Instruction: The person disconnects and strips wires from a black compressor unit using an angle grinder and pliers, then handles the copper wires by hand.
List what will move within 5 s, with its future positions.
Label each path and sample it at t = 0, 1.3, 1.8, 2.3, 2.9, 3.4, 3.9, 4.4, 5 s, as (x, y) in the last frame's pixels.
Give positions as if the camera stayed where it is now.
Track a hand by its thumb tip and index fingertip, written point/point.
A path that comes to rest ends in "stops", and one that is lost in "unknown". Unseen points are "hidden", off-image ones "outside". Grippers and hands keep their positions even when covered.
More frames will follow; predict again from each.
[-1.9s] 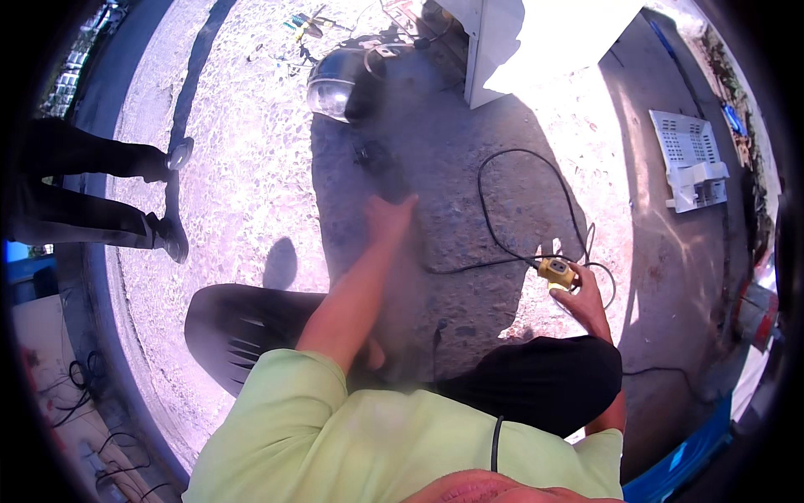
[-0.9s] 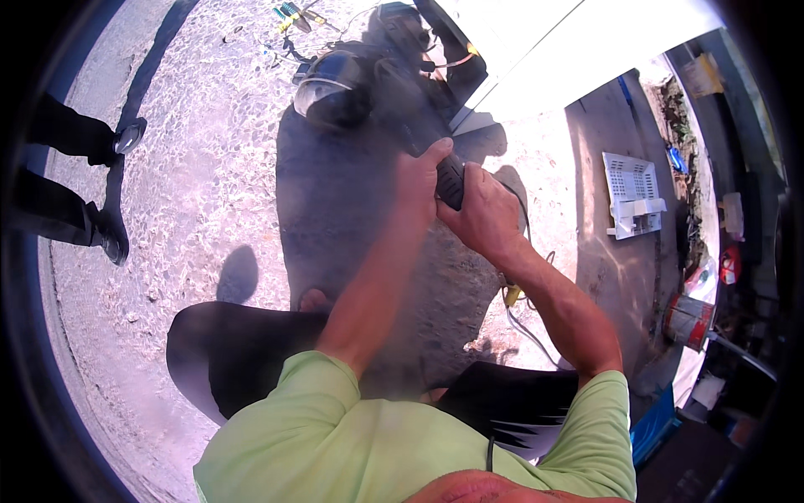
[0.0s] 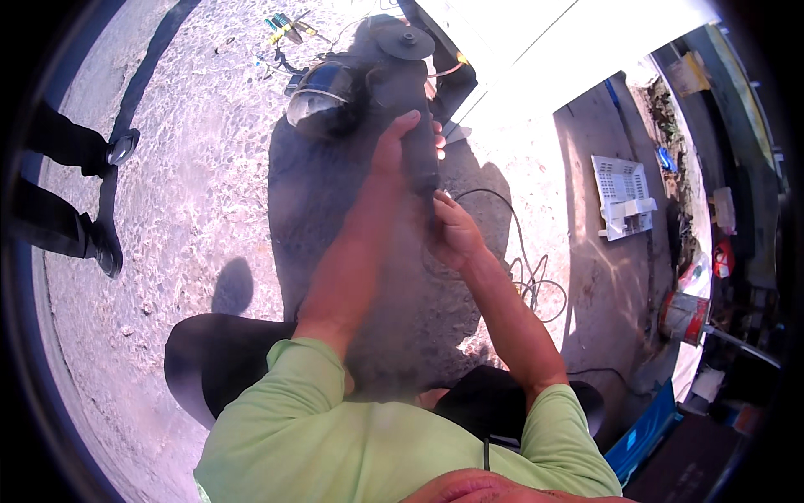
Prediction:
left hand: (413, 111)/(433, 119) (432, 113)/(433, 121) (433, 114)/(434, 122) (421, 109)/(425, 119) (424, 114)/(430, 127) (428, 114)/(432, 126) (432, 116)/(433, 124) (432, 116)/(433, 126) (425, 117)/(433, 129)

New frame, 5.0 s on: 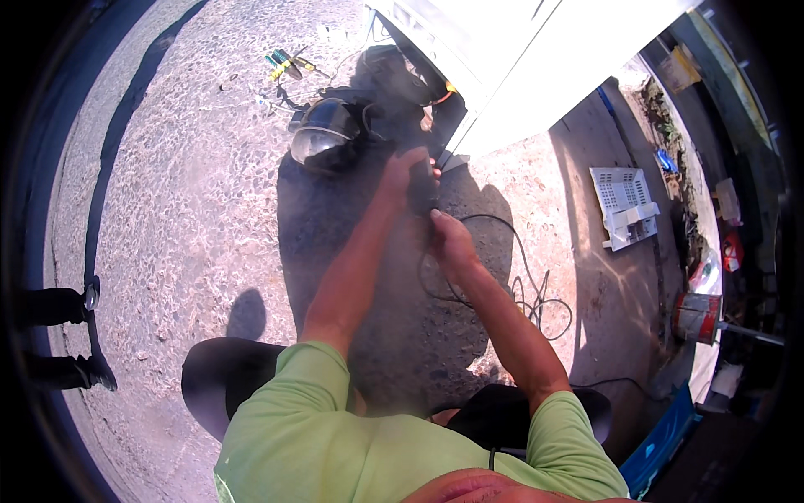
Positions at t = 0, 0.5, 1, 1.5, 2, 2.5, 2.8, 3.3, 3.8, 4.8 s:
black angle grinder: (416, 141) (417, 147) (416, 152) (416, 158) (422, 164) (456, 218) (479, 223) (514, 232) (510, 233) (507, 235)
left hand: (421, 148)/(430, 158) (417, 148)/(438, 160) (414, 155)/(433, 163) (416, 159)/(437, 165) (419, 163)/(443, 173) (466, 230)/(481, 238) (482, 233)/(487, 243) (394, 85)/(410, 88) (388, 56)/(395, 61) (387, 57)/(395, 64)
right hand: (430, 214)/(418, 212) (441, 219)/(433, 214) (435, 226)/(437, 218) (430, 235)/(441, 223) (440, 241)/(449, 227) (468, 258)/(459, 250) (471, 261)/(465, 257) (493, 250)/(490, 255) (491, 254)/(488, 259) (489, 253)/(485, 260)

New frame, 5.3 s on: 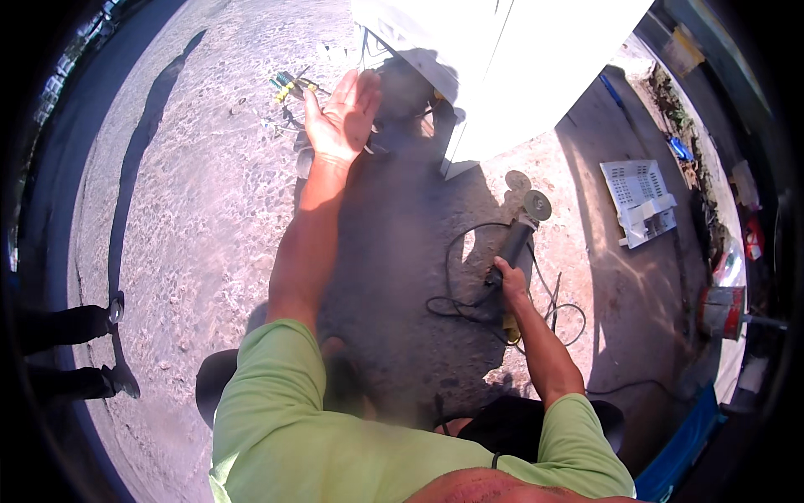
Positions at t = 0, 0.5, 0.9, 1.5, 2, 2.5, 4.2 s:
black angle grinder: (516, 239) (513, 239) (514, 239) (512, 238) (513, 239) (512, 239) (485, 236)
left hand: (302, 92)/(357, 72) (305, 102)/(349, 85) (373, 134)/(394, 137) (431, 184)/(437, 193) (440, 191)/(447, 200) (445, 199)/(448, 207) (389, 124)/(437, 127)
right hand: (496, 259)/(493, 268) (495, 258)/(491, 267) (497, 257)/(491, 266) (496, 257)/(490, 266) (498, 257)/(492, 266) (496, 258)/(490, 267) (473, 261)/(470, 270)

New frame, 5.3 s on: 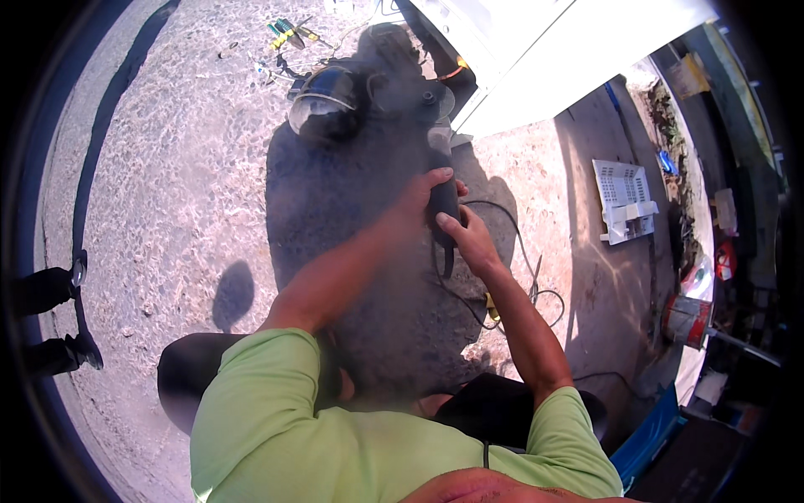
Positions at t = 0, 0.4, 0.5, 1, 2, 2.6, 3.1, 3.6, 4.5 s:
black angle grinder: (441, 170) (424, 165) (423, 162) (431, 150) (423, 128) stops
left hand: (444, 170)/(459, 187) (425, 157)/(440, 172) (425, 154)/(442, 171) (433, 148)/(450, 165) (431, 129)/(426, 135) (432, 127)/(429, 131) (435, 127)/(431, 133) (435, 126)/(430, 132) (432, 126)/(425, 125)
right hand: (441, 215)/(439, 213) (449, 223)/(431, 210) (449, 226)/(434, 208) (437, 224)/(429, 207) (437, 215)/(432, 193) stops

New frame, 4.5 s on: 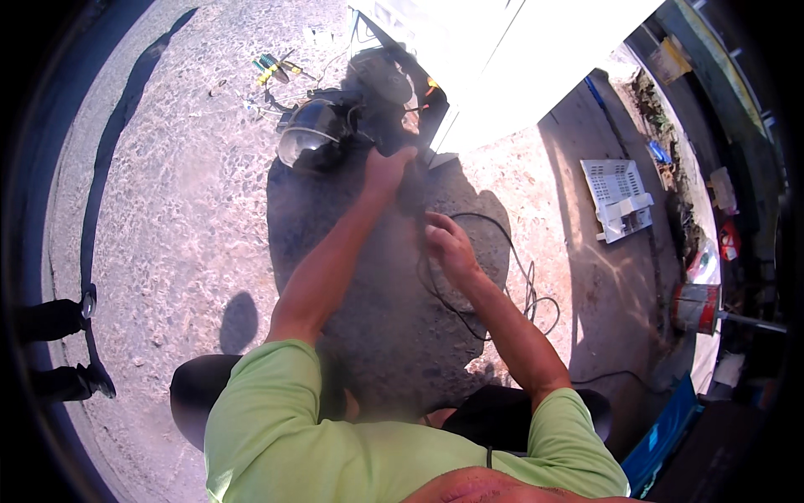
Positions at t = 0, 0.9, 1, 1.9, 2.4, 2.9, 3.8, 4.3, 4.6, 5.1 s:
black angle grinder: (402, 145) (399, 188) (398, 189) (407, 204) (407, 208) (409, 201) (402, 196) stops
left hand: (411, 148)/(406, 147) (417, 204)/(403, 202) (416, 202)/(400, 199) (423, 220)/(406, 218) (424, 223)/(410, 228) (418, 204)/(420, 212) (414, 206)/(411, 209) stops
right hand: (429, 226)/(422, 213) (402, 249)/(401, 253) (402, 250)/(402, 252) (411, 255)/(410, 254) (408, 259)/(402, 260) (422, 255)/(409, 253) (402, 258)/(406, 249) stops

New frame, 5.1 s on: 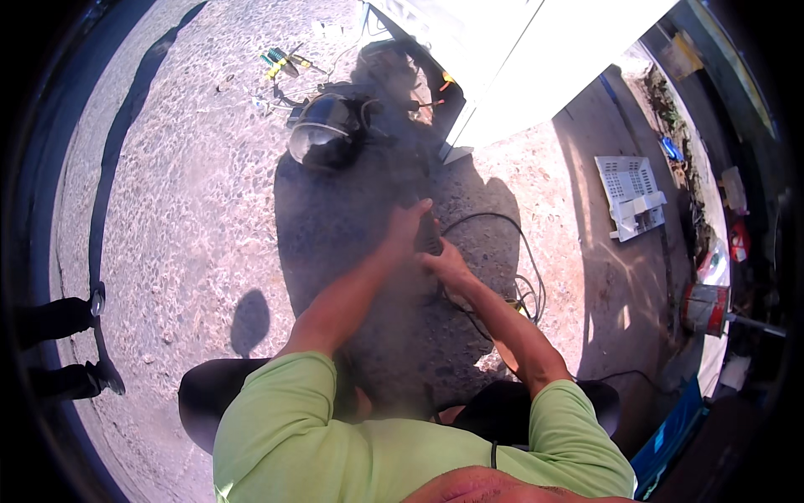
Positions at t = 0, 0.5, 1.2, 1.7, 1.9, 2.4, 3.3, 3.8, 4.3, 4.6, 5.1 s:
black angle grinder: (418, 192) (416, 192) (425, 199) (426, 207) (433, 217) (479, 229) (521, 232) stops
yellow extension cord socket: (514, 307) (514, 307) (514, 307) (514, 307) (514, 307) (514, 307) (514, 307) (501, 313) (544, 314) (570, 306) (563, 289)
left hand: (428, 202)/(427, 209) (426, 205)/(425, 213) (433, 210)/(431, 218) (434, 219)/(436, 229) (444, 231)/(448, 243) (491, 214)/(492, 229) (522, 210)/(525, 227) (524, 221)/(524, 235) (525, 225)/(519, 238) (521, 246)/(500, 232) (545, 295)/(541, 289)
right hand: (418, 258)/(420, 248) (418, 262)/(419, 251) (425, 264)/(426, 252) (424, 262)/(421, 254) (428, 273)/(430, 262) (486, 285)/(482, 254) (513, 283)/(530, 257) (500, 322)/(505, 296) (542, 323)/(547, 306) (565, 313)/(571, 295) (559, 297)/(562, 280)

